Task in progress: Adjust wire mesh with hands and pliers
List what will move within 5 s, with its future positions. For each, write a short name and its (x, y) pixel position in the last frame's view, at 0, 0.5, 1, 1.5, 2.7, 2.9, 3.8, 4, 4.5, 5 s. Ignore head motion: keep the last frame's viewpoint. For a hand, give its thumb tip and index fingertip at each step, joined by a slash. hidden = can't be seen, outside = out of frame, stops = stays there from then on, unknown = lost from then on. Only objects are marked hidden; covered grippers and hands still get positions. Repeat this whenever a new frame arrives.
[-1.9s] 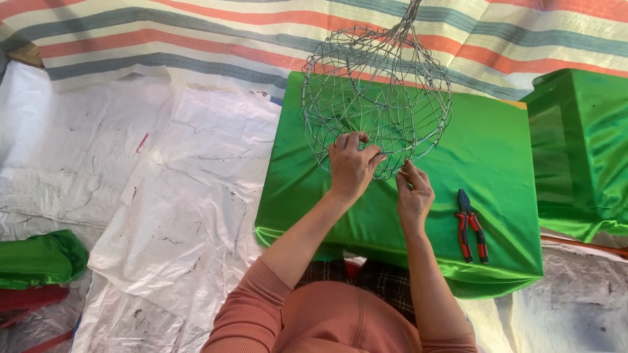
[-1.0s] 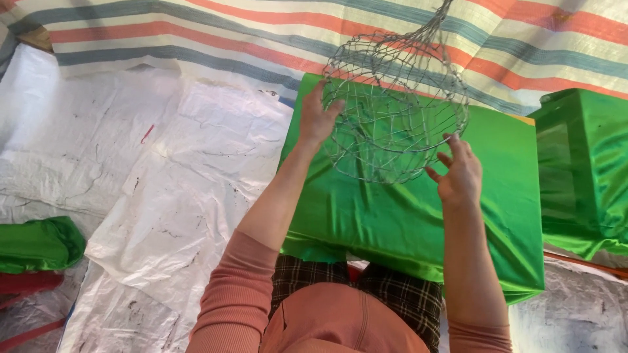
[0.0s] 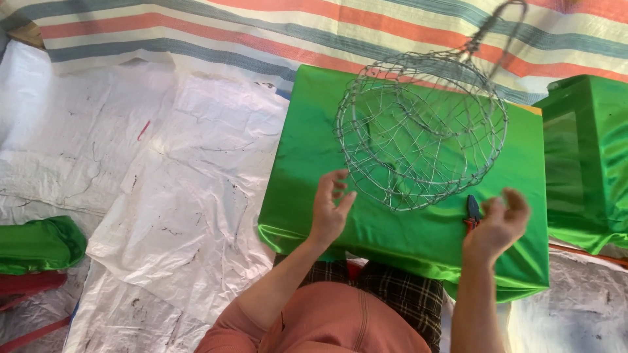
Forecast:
left hand: (354, 193)/(349, 174) (371, 217)/(371, 204) (382, 202)/(382, 197) (396, 226)/(378, 199) (418, 176)/(411, 176) (424, 177)/(412, 176) (432, 181)/(409, 171) (431, 182)/(408, 172) (427, 175)/(409, 177) (436, 173)/(409, 174)
right hand: (499, 200)/(509, 191) (420, 214)/(429, 209) (403, 216)/(411, 208) (438, 197)/(450, 192) (429, 171)/(438, 176) (431, 173)/(442, 176) (439, 172)/(442, 168) (436, 171)/(438, 165) (434, 141)/(446, 140) (451, 148)/(451, 141)

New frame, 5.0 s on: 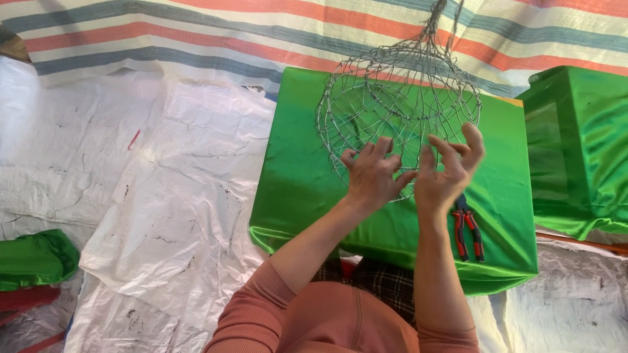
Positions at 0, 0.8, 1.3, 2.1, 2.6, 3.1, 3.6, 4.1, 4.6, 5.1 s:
wire mesh basket: (398, 119) (394, 108) (388, 133) (381, 147) (388, 150) (389, 154) (393, 158) (394, 158) (396, 160) (388, 155)
left hand: (418, 168)/(393, 170) (415, 146)/(384, 145) (394, 192)/(376, 174) (350, 229)/(351, 228) (383, 247)/(367, 205) (382, 235)/(379, 209) (392, 248)/(379, 211) (387, 243)/(380, 210) (388, 246)/(392, 213) (378, 238)/(384, 215)
right hand: (431, 144)/(431, 137) (400, 187)/(412, 183) (392, 218)/(397, 210) (380, 234)/(387, 225) (397, 226)/(400, 223) (404, 225)/(400, 209) (389, 226)/(388, 225) (398, 225)/(393, 223) (403, 226)/(397, 235) (397, 217)/(392, 220)

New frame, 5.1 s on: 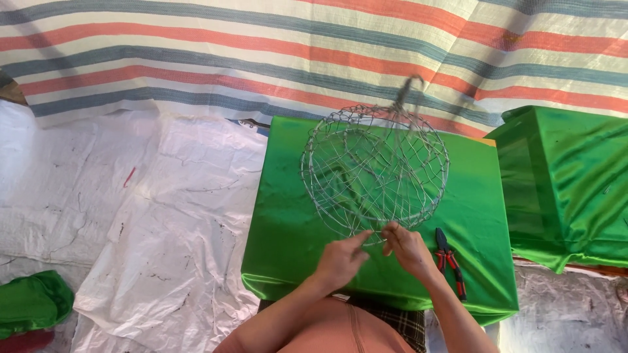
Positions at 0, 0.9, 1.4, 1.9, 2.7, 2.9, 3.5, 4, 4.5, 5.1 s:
wire mesh basket: (375, 172) (369, 164) (372, 163) (372, 163) (371, 163) (370, 163) (372, 163) (367, 162) (367, 168) (363, 162)
left hand: (368, 255)/(372, 232) (348, 237)/(368, 215) (360, 231)/(376, 213) (373, 238)/(380, 213) (381, 243)/(382, 214) (376, 241)/(378, 213) (372, 251)/(377, 210) (379, 239)/(374, 213) (379, 238)/(377, 236) (374, 230)/(375, 229)
right hand: (386, 232)/(382, 236) (386, 226)/(377, 222) (365, 252)/(385, 241) (374, 245)/(387, 236) (381, 236)/(381, 238) (384, 237)/(381, 236) (399, 245)/(394, 243) (380, 242)/(371, 242) (377, 246)/(381, 249) (372, 241)/(374, 239)

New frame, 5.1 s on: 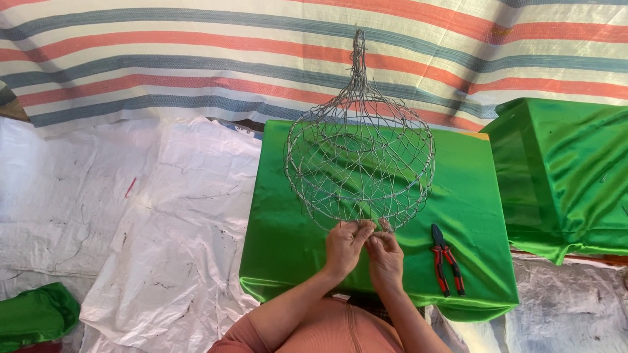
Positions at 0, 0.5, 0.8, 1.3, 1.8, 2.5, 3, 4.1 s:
left hand: (372, 228)/(373, 227) (378, 228)/(371, 240) (380, 226)/(372, 234) (368, 217)/(368, 226) (365, 222)/(370, 219) (353, 232)/(351, 226) (363, 234)/(370, 217) (368, 247)/(380, 233)
right hand: (371, 239)/(373, 237) (372, 236)/(373, 242) (372, 234)/(370, 241) (380, 242)/(380, 233) (374, 228)/(387, 220) (374, 229)/(381, 225) (376, 233)/(382, 226) (395, 224)/(395, 220)

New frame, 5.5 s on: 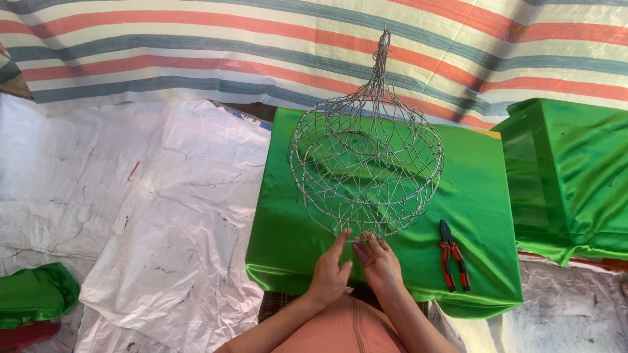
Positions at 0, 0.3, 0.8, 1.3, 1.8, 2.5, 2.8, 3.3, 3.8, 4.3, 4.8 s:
wire mesh basket: (366, 165) (368, 165) (366, 167) (366, 166) (369, 167) (367, 174) (371, 174) (371, 175) (372, 176) (376, 175) (379, 175)
left hand: (349, 262)/(346, 228) (356, 268)/(347, 231) (352, 263)/(354, 229) (327, 250)/(321, 234) (347, 255)/(351, 230) (358, 253)/(363, 233) (357, 253)/(365, 233) (358, 254)/(349, 223) (334, 226)/(347, 213) (350, 223)/(361, 220) (361, 225)/(361, 221)
right hand: (371, 238)/(372, 236) (368, 241)/(372, 240) (367, 238)/(373, 239) (371, 240)/(373, 239) (375, 241)/(373, 236) (369, 248)/(372, 246) (367, 249)/(373, 248) (374, 245)/(377, 244) (374, 248)/(379, 249) (380, 247)/(382, 247) (382, 250)/(384, 252)

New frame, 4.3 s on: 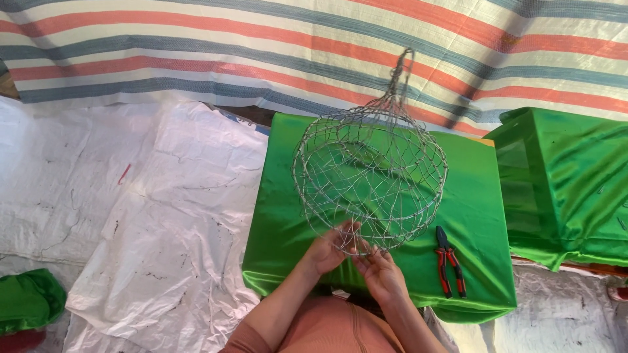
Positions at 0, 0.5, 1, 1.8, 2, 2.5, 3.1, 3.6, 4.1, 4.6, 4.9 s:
wire mesh basket: (370, 177) (373, 178) (378, 179) (368, 176) (367, 177) (367, 170) (365, 167) (367, 165) stops
red and black pliers: (447, 258) (447, 258) (447, 258) (447, 258) (447, 258) (447, 258) (447, 258) (447, 258) (447, 258) (451, 242) (461, 263)
left hand: (344, 225)/(356, 222) (355, 227)/(355, 223) (355, 227)/(353, 225) (337, 263)/(339, 263) (347, 261)/(349, 250) (364, 250)/(350, 249) (359, 241)/(348, 251) (351, 251)/(355, 232) (358, 252)/(362, 234) (362, 248)/(361, 237) (357, 232)/(361, 235)
right hand: (374, 249)/(376, 249) (376, 252)/(378, 253) (375, 251)/(376, 251) (372, 246)/(372, 247) (370, 249)/(370, 251) (371, 252)/(368, 243) (367, 252)/(374, 240) (357, 247)/(368, 235) (360, 245)/(368, 238) (440, 251)/(450, 251) (455, 273)/(448, 260)

